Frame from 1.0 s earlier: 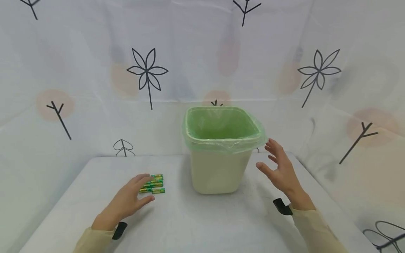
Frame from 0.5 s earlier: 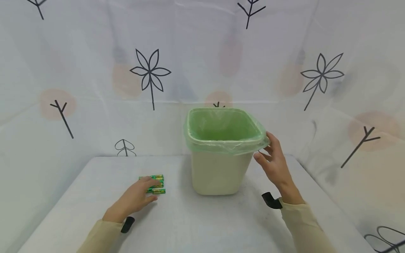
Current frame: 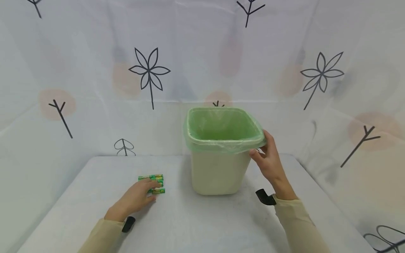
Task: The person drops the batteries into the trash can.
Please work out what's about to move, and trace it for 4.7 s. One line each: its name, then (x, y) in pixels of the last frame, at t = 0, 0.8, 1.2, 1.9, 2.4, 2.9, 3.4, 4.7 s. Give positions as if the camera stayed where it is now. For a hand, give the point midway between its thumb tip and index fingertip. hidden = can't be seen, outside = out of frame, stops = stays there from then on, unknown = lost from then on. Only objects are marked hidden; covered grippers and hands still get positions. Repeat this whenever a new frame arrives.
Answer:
green and yellow battery: (159, 190) (161, 191) (163, 193) (164, 192) (165, 192) (164, 193) (164, 193) (179, 123)
left hand: (163, 194) (167, 195) (171, 197) (172, 194) (172, 196) (172, 196) (171, 194) (186, 125)

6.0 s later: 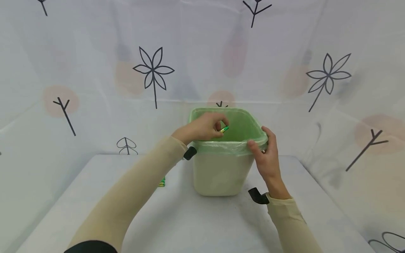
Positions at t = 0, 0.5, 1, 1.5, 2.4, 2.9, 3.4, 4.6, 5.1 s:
left hand: (231, 131) (232, 131) (230, 121) (195, 129) (162, 179) (158, 188) (156, 192) (158, 195) (159, 195)

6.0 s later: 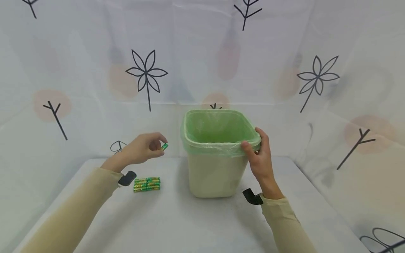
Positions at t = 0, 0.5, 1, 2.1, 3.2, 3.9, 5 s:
green and yellow battery: (165, 147) (185, 119) (210, 120) (215, 139) hidden hidden hidden
left hand: (170, 150) (191, 121) (216, 122) (223, 131) (201, 124) (169, 155) (163, 187)

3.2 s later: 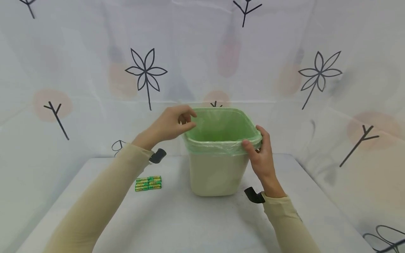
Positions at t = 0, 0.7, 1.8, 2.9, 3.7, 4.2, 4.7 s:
green and yellow battery: (155, 187) (155, 187) (155, 187) (157, 188) (159, 193) stops
left hand: (201, 123) (169, 154) (164, 186) (165, 191) (167, 196) stops

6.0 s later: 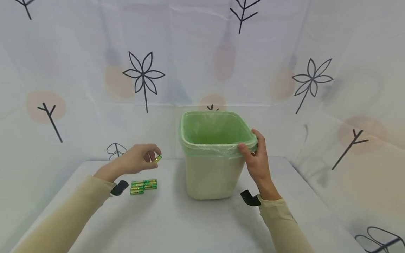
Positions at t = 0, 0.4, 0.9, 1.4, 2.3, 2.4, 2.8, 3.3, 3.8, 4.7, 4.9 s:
green and yellow battery: (158, 159) (166, 133) (195, 117) (210, 124) (210, 140) hidden hidden hidden hidden hidden hidden
left hand: (164, 162) (172, 135) (200, 120) (218, 126) (221, 132) (222, 132) (221, 131) (211, 125) (175, 137) (152, 183) (151, 188)

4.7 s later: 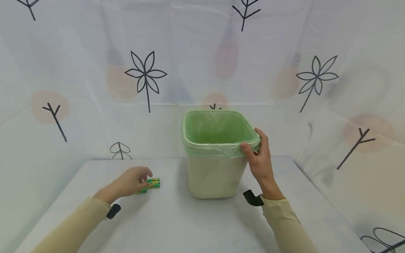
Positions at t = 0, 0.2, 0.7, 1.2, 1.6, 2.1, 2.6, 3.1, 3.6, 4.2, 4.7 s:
green and yellow battery: (141, 192) (141, 191) (141, 191) (144, 194) (147, 194) (147, 194) (147, 194) (154, 189) (162, 158) (173, 124) (198, 116)
left hand: (155, 182) (153, 187) (150, 192) (151, 196) (153, 197) (154, 197) (154, 197) (161, 191) (169, 161) (178, 126) (203, 117)

